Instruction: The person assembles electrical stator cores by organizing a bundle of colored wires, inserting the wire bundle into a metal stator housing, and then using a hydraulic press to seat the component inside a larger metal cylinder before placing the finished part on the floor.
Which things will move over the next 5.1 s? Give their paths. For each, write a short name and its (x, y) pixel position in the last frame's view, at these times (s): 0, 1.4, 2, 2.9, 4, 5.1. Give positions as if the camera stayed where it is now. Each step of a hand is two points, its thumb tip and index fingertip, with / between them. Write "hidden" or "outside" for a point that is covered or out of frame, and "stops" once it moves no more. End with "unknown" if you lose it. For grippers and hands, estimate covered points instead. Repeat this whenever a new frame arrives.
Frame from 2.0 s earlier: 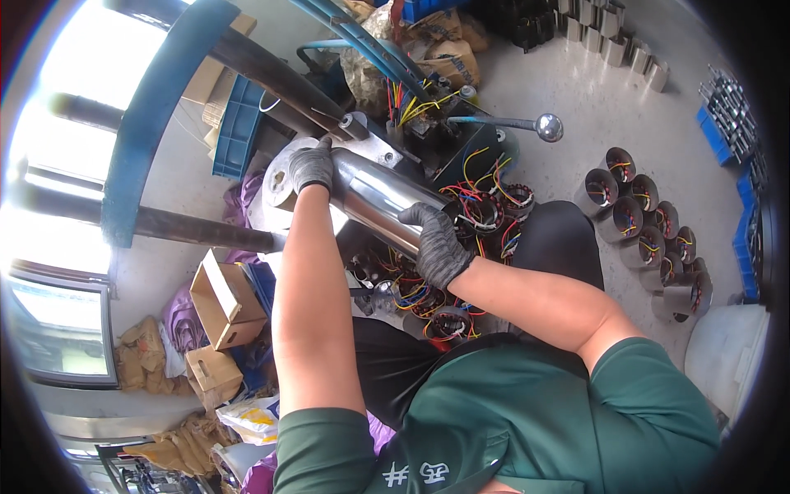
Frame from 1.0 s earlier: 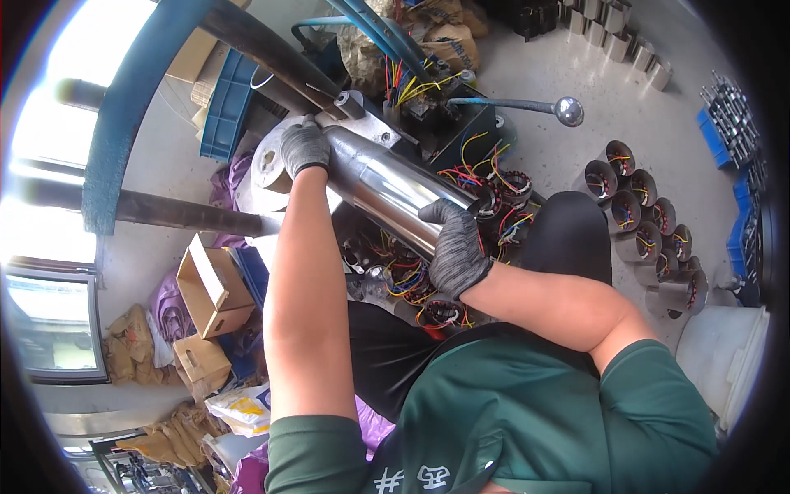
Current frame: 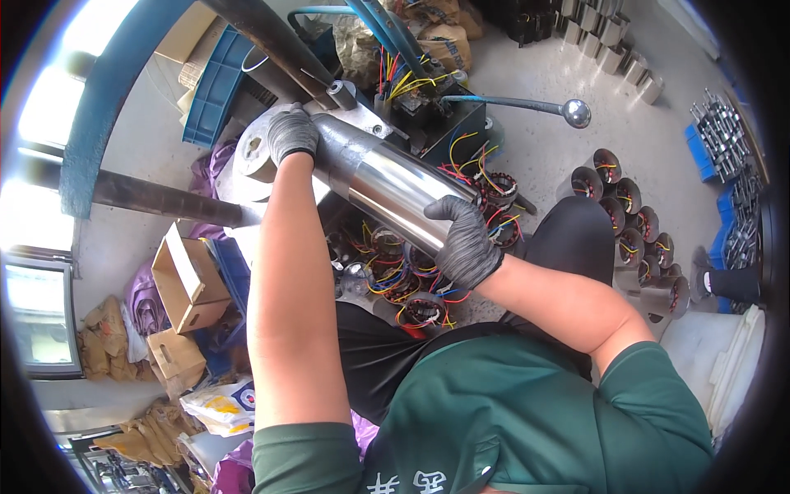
shiny steel cylindrical housing: (413, 199) (412, 208) (442, 222) (600, 283) (597, 240) (606, 230)
dark grey metal guide sleeve: (338, 148) (346, 151) (348, 156) (319, 156) (325, 160) (347, 140)
left hand: (307, 113)/(305, 111) (305, 106)/(303, 117) (300, 112)/(291, 111) (277, 113)/(279, 125) (278, 117)/(288, 122) (315, 147)/(301, 152)
right hand: (439, 206)/(419, 199) (448, 219)/(428, 202) (452, 213)/(442, 217) (582, 284)/(584, 286) (588, 253)/(588, 251) (353, 157)/(358, 142)

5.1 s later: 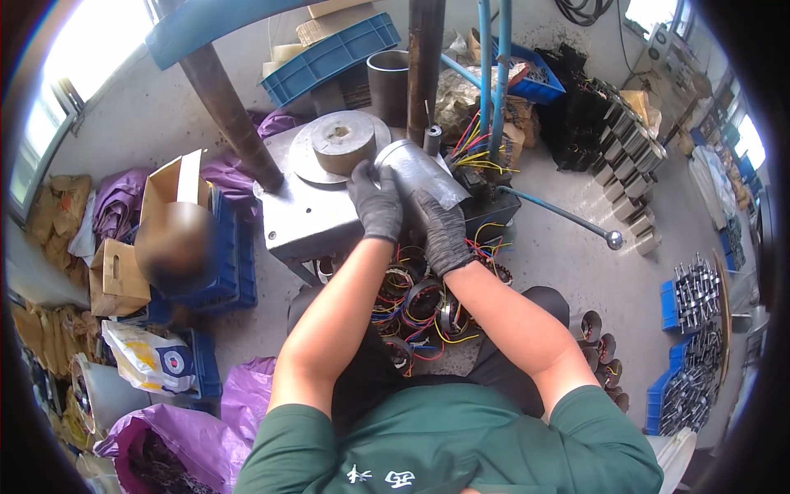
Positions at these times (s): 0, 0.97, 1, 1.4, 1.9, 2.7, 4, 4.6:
dark grey metal guide sleeve: (420, 177) (346, 97) (344, 98) (341, 109) (331, 131) (334, 108) hidden hidden
stator core with colored wires: hidden hidden hidden hidden (436, 263) (459, 208) (442, 201) (440, 206)
left hand: (387, 166)/(367, 162) (352, 131)/(371, 132) (354, 133)/(367, 135) (324, 149)/(330, 152) (326, 146)/(333, 146) (358, 159)/(365, 158) (439, 208)/(435, 171) (436, 203)/(422, 175)
right hand: (418, 193)/(422, 183) (341, 121)/(349, 105) (334, 117)/(347, 102) (323, 87)/(324, 80) (427, 270)/(423, 253) (472, 208)/(469, 185) (470, 193)/(454, 186) (453, 217)/(456, 193)

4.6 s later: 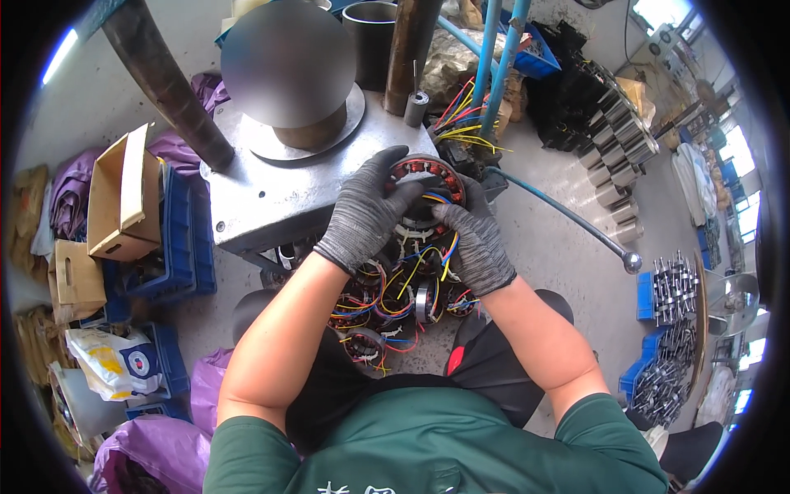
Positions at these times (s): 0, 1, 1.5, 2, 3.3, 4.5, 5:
stator core with colored wires: (423, 194) (434, 187) (453, 175) (444, 181) (415, 176) (335, 96) (272, 6)
left hand: (420, 190)/(402, 153) (411, 178)/(396, 147) (417, 228)/(401, 146) (417, 225)/(439, 177) (346, 163)/(420, 172) (344, 117)/(339, 96) (288, 8)/(270, 4)
right hand: (439, 209)/(443, 177) (452, 190)/(444, 165) (476, 188)/(474, 153) (462, 190)/(466, 156) (497, 203)/(486, 158) (454, 216)/(452, 184) (426, 242)/(416, 209)

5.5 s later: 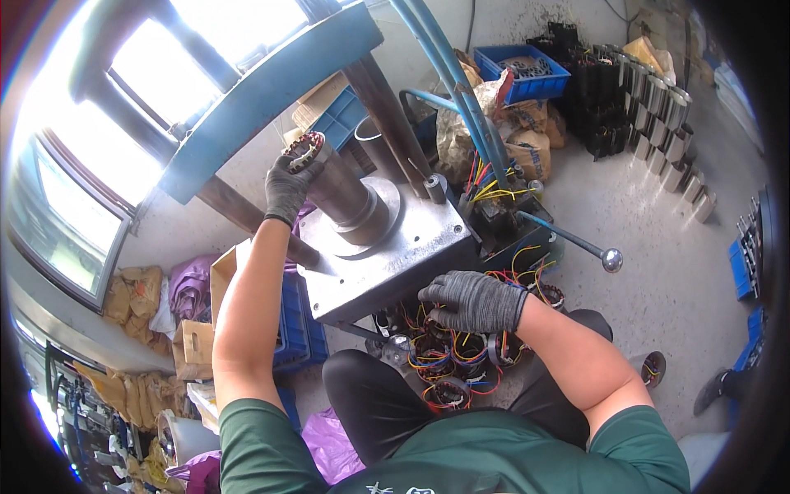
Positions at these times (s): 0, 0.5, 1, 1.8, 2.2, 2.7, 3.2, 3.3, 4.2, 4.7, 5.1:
steel housing in leopard-print cloth: hidden hidden hidden hidden (338, 439) (358, 435) (319, 294) (397, 274) (462, 280) (467, 281) (451, 233)
left hand: (318, 166)/(304, 157) (315, 169)/(301, 158) (304, 274)/(290, 260) (399, 405)/(405, 406) (348, 435)/(341, 449) (347, 418)/(344, 422) (307, 316)/(302, 315) (370, 302)/(363, 297) (429, 297)/(436, 287) (450, 326)/(452, 310) (413, 284)/(403, 278)
right hand: (435, 315)/(426, 296) (436, 324)/(427, 307) (457, 317)/(443, 297) (555, 281)/(537, 276) (568, 282)/(560, 277) (534, 297)/(523, 285) (450, 281)/(438, 266) (460, 264)/(442, 259) (496, 256)/(487, 254) (496, 248)/(490, 243) (479, 199)/(472, 195)

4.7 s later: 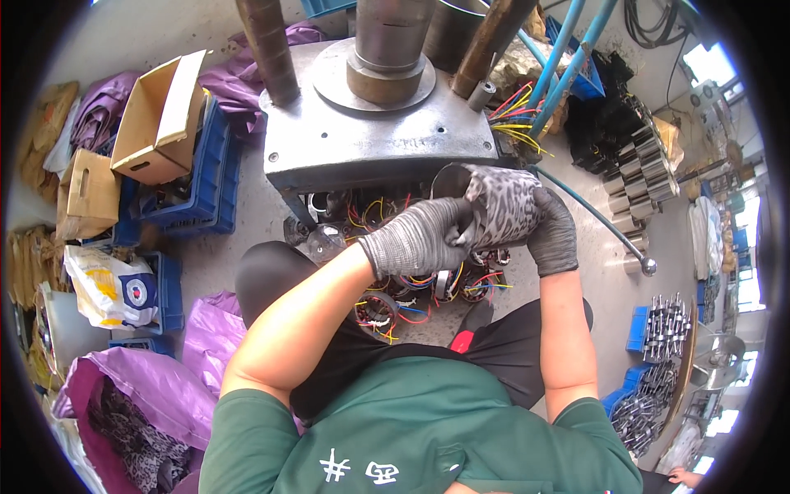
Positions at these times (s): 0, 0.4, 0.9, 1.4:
steel housing in leopard-print cloth: (490, 205) (496, 148) (414, 123) (280, 105)
scrap of leopard-print cloth: hidden (421, 174) (484, 222) (369, 159)
left hand: (456, 246)/(461, 228) (433, 179)/(417, 167) (497, 224)/(489, 215) (410, 147)/(416, 132)
right hand: (537, 191)/(521, 181) (557, 140)/(540, 130) (452, 95)/(452, 82) (298, 97)/(289, 81)

